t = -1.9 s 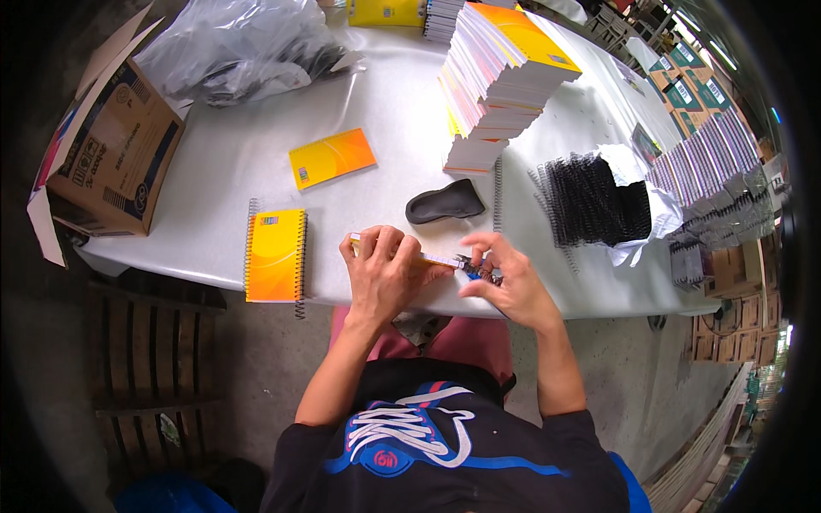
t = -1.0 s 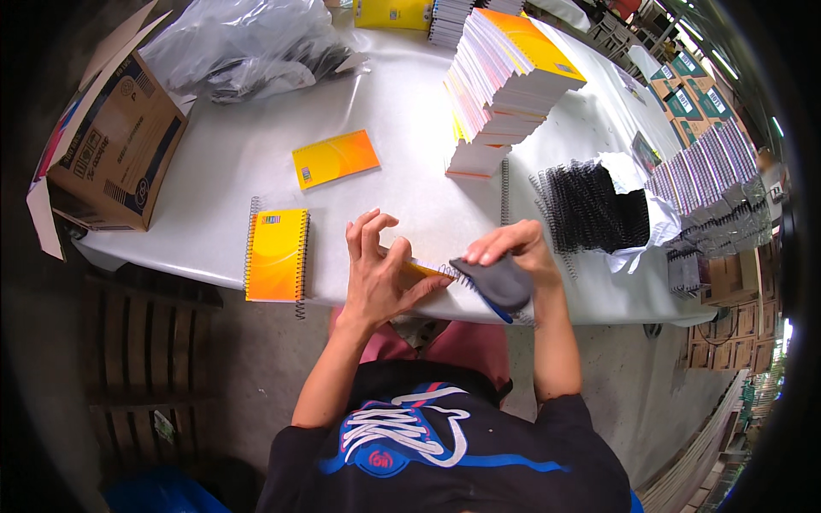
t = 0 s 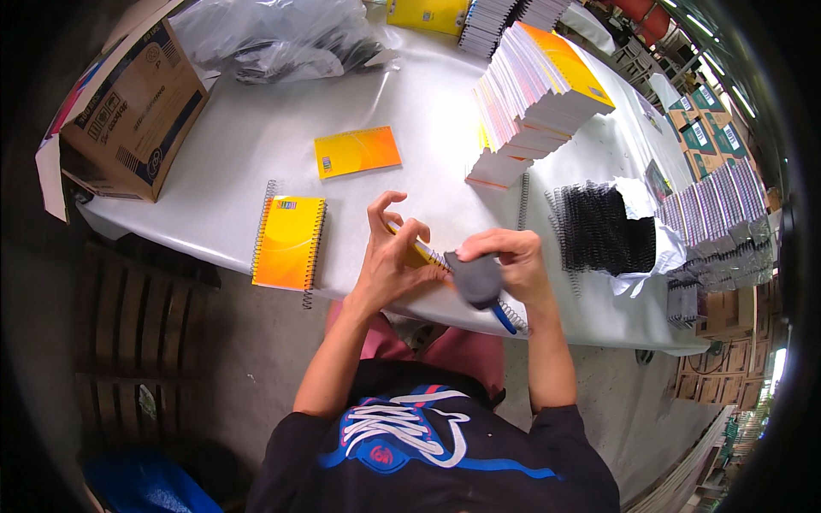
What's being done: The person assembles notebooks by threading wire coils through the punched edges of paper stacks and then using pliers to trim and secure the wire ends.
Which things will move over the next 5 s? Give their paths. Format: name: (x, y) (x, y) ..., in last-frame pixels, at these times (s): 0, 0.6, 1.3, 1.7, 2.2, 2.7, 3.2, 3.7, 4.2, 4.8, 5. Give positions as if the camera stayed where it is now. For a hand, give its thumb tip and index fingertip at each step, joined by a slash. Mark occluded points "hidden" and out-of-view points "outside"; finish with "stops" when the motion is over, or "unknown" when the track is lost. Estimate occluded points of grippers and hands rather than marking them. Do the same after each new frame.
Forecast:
black rubber pad: (476, 277) (448, 230) (453, 219) stops
blue-handled pliers: (502, 314) (502, 314) (502, 314) (501, 291) (440, 301) (487, 281) stops
yellow-orange notebook: (427, 258) (426, 261) (419, 257) (399, 244) (403, 237) (333, 222) (276, 233) (281, 244) stops
yellow-orange notebook: (566, 64) (566, 64) (566, 64) (566, 64) (566, 64) (566, 64) (566, 64) (566, 64) (566, 64) (565, 67) (584, 63)
black wire coil: (470, 281) (452, 272) (433, 245) (426, 228) (426, 229) (307, 197) (248, 218) (256, 235) stops
left hand: (449, 279)/(417, 238) (446, 281)/(394, 221) (397, 231)/(374, 222) (411, 247)/(354, 211) (398, 251)/(349, 239) (281, 249)/(245, 232) (254, 258)/(230, 240) (268, 269)/(255, 253) (265, 269)/(234, 252) (406, 291)/(406, 275) (426, 280)/(427, 263)
right hand: (471, 266)/(464, 253) (462, 234)/(452, 217) (495, 239)/(498, 201) (483, 309)/(491, 275) (438, 318)/(430, 276) (483, 289)/(495, 257) (292, 201)/(286, 172) (300, 211)/(297, 191) (367, 170)/(369, 133) (573, 76)/(588, 92) (578, 74)/(602, 79)

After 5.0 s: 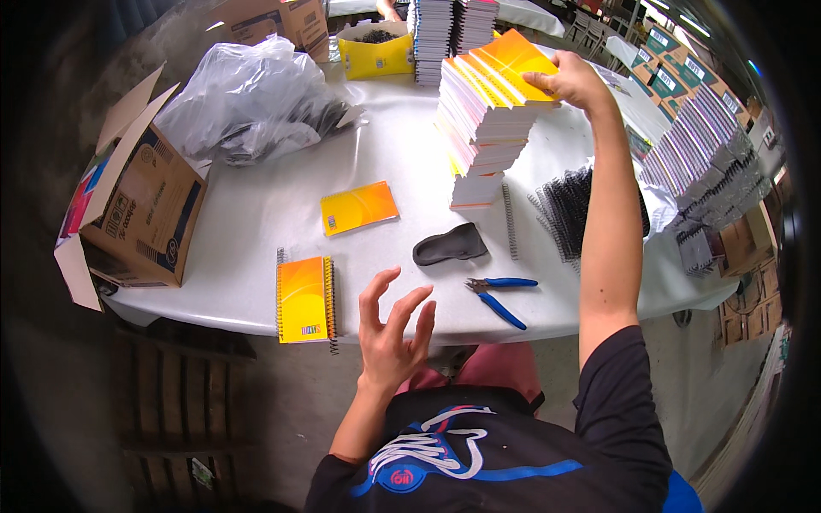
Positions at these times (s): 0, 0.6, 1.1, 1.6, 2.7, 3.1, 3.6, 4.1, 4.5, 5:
black rubber pad: (450, 245) (450, 245) (450, 245) (450, 245) (450, 245) (450, 245) (450, 245) (501, 273) (494, 277) (481, 285)
yellow-orange notebook: (523, 64) (439, 279) (425, 283) (429, 282) (427, 280) (423, 295) (426, 295) (425, 297) (429, 299) (423, 290)
black wire coil: (509, 222) (509, 222) (521, 218) (497, 273) (494, 285) (494, 305) (494, 302) (498, 304) (496, 305) (472, 301)
left hand: (430, 306)/(426, 290) (403, 278)/(420, 257) (468, 290)/(437, 273) (461, 287)/(434, 269) (461, 292)/(429, 272) (452, 301)/(416, 283) (453, 303)/(416, 285) (450, 304)/(414, 287) (449, 308)/(417, 291) (449, 308)/(406, 275)
right hand: (521, 77)/(545, 72) (506, 208)/(519, 189) (521, 234)/(513, 205) (487, 279)/(481, 263) (485, 284)/(473, 273) (471, 244)/(463, 217) (486, 301)/(477, 294) (493, 272)/(482, 261) (484, 276)/(471, 267) (473, 284)/(454, 274)

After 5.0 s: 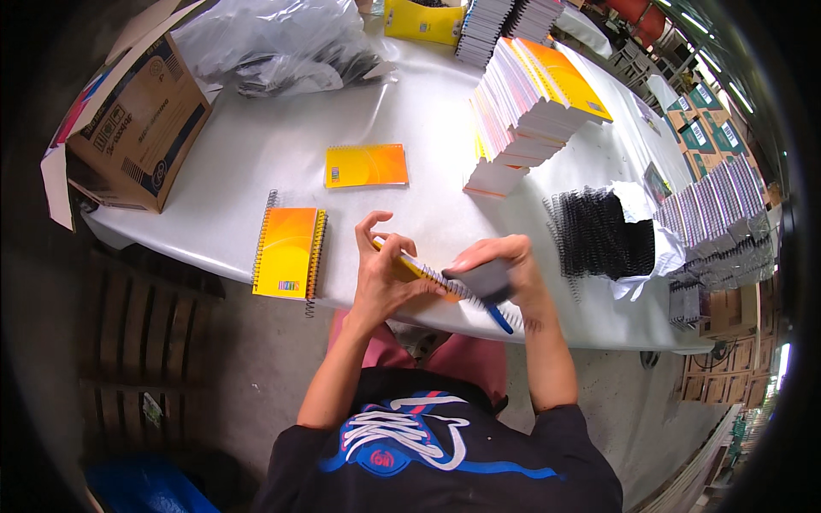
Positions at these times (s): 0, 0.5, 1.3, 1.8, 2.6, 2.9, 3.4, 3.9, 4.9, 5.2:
black rubber pad: (485, 280) (421, 262) (460, 222) stops
blue-handled pliers: (494, 310) (494, 310) (507, 290) (460, 281) (442, 287) (436, 309) (531, 297) stops
yellow-orange notebook: (417, 268) (421, 275) (428, 275) (442, 240) (437, 244) (427, 249) (391, 258) (335, 212) (291, 253) (289, 251)
black wire coil: (467, 292) (452, 286) (444, 262) (440, 232) (441, 232) (441, 231) (391, 221) (347, 249) (319, 268) (317, 267)
left hand: (440, 293)/(403, 248) (440, 288)/(386, 238) (405, 253)/(373, 215) (415, 251)/(360, 213) (414, 260)/(341, 209) (417, 267)/(331, 224) (325, 263)/(267, 235) (236, 298)/(220, 283) (286, 295)/(263, 269) (294, 303)/(259, 270)
right hand: (474, 275)/(458, 260) (440, 258)/(423, 244) (503, 300)/(518, 276) (447, 303)/(455, 267) (435, 303)/(438, 268) (450, 302)/(430, 287) (465, 269)/(478, 234) (292, 200)/(268, 173) (303, 227)/(308, 205) (307, 229)/(306, 196)

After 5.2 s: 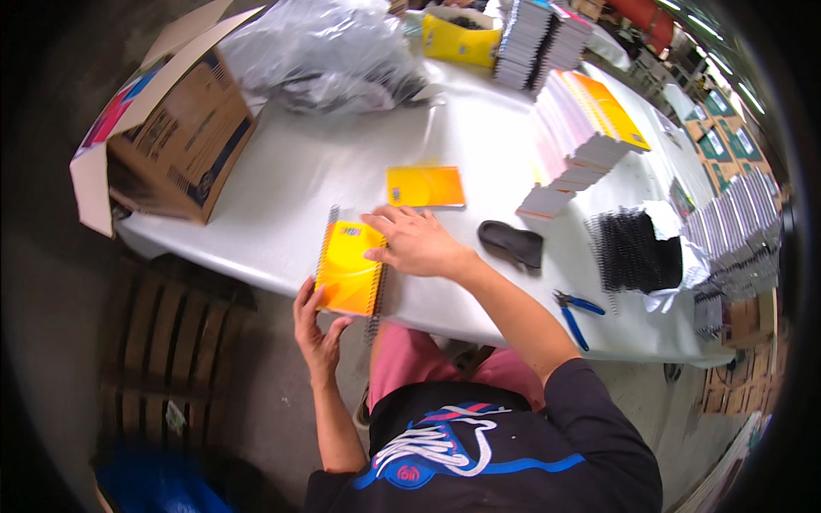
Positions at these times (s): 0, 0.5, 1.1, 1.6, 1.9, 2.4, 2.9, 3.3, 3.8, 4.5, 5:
black rubber pad: (512, 242) (512, 242) (512, 242) (512, 242) (512, 242) (512, 242) (511, 241) (579, 306) (562, 331) (519, 265) (519, 265)
yellow-orange notebook: (612, 110) (617, 103) (493, 295) (490, 294) (493, 293) (494, 289) (495, 297) (496, 302) (497, 300) (502, 283) (495, 284)
black wire coil: hidden hidden (592, 241) (593, 254) (559, 304) (553, 314) (552, 329) (558, 327) (545, 319) (572, 300) (580, 307)
left hand: (353, 319)/(317, 286) (338, 311)/(289, 284) (488, 293)/(501, 284) (523, 302)/(502, 289) (528, 307)/(504, 291) (530, 313)/(507, 286) (519, 311)/(495, 289) (519, 316)/(495, 295) (518, 317)/(496, 293) (524, 300)/(514, 283) (517, 303)/(510, 287)
right hand: (371, 247)/(368, 214) (621, 109)/(639, 116) (590, 250)/(598, 240) (593, 268)/(583, 238) (548, 308)/(547, 292) (548, 316)/(543, 302) (539, 266)/(532, 244) (556, 303)/(548, 287) (554, 316)/(552, 310) (544, 289)/(549, 285) (520, 313)/(532, 291)

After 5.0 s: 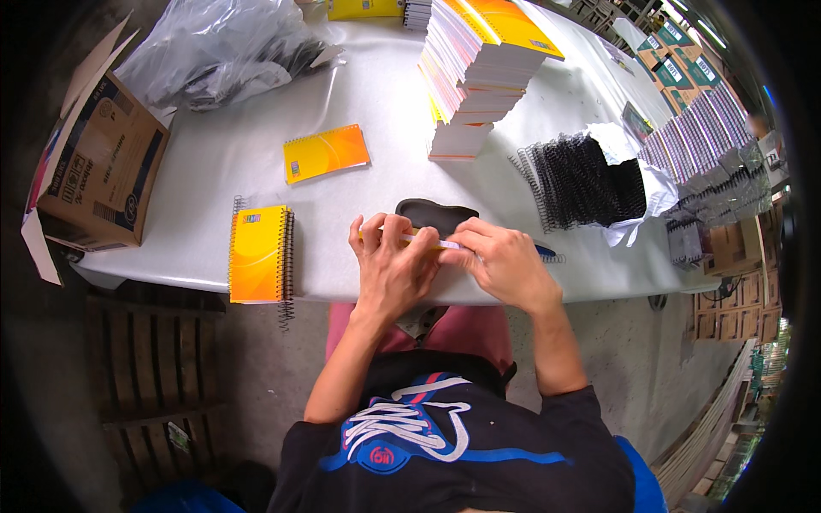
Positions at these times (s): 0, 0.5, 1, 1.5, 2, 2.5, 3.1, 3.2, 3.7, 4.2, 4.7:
black rubber pad: (437, 215) (437, 215) (435, 205) (461, 230) (469, 232) (438, 254) (415, 230) (426, 239) (439, 228) (427, 227) (443, 181)
yellow-orange notebook: (417, 241) (417, 242) (416, 254) (415, 256) (426, 255) (406, 243) (428, 260) (429, 261) (433, 255) (430, 255) (441, 252)
black wire coil: (516, 254) (488, 249) (492, 281) (479, 271) (468, 263) (462, 269) (448, 267) (456, 269) (457, 263) (453, 261) (456, 248)
left hand: (443, 258)/(429, 243) (444, 256)/(425, 241) (441, 270)/(400, 249) (442, 273)/(404, 251) (442, 265)/(382, 208) (442, 270)/(382, 214) (446, 276)/(387, 216) (449, 275)/(388, 215) (452, 268)/(390, 212) (453, 267)/(390, 213) (425, 230)/(397, 217)
right hand: (442, 270)/(456, 243) (448, 244)/(455, 252) (461, 218)/(446, 198) (476, 233)/(459, 225) (460, 234)/(447, 221) (439, 242)/(419, 237) (426, 229)/(407, 224) (423, 231)/(407, 222) (432, 233)/(419, 217) (426, 231)/(413, 222) (467, 200)/(466, 167)

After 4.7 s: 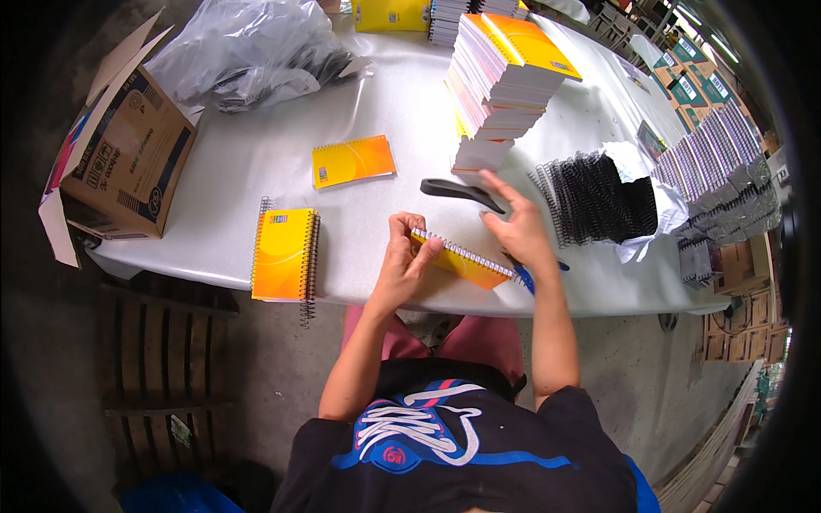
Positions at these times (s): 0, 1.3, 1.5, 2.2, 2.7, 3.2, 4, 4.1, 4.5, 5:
blue-handled pliers: (526, 276) (455, 298) (468, 283) (501, 269) stops
yellow-orange notebook: (459, 262) (415, 216) (399, 221) (278, 249) stops
yellow-orange notebook: (531, 45) (531, 45) (531, 45) (531, 45) (531, 45) (562, 29) (416, 249) (412, 248) (421, 260) (420, 256)
black wire coil: (475, 258) (443, 208) (414, 207) (245, 240) (253, 243) stops
black wire coil: hidden hidden hidden hidden hidden hidden hidden (581, 186) (499, 267) (496, 264)
left hand: (445, 240)/(418, 227) (410, 249)/(398, 234) (394, 247)/(372, 237) (256, 273)/(244, 264) (244, 292)/(228, 282) (313, 258)/(265, 237) (464, 259)/(427, 238) (461, 256)/(423, 238) (462, 261)/(426, 247) (457, 263)/(424, 248)
right hand: (485, 213)/(485, 181) (468, 305)/(443, 289) (453, 302)/(449, 265) (290, 222)/(282, 195) (313, 173)/(307, 143) (575, 40)/(591, 45) (572, 193)/(570, 176) (587, 186)/(583, 163) (501, 271)/(489, 246) (482, 270)/(476, 259)

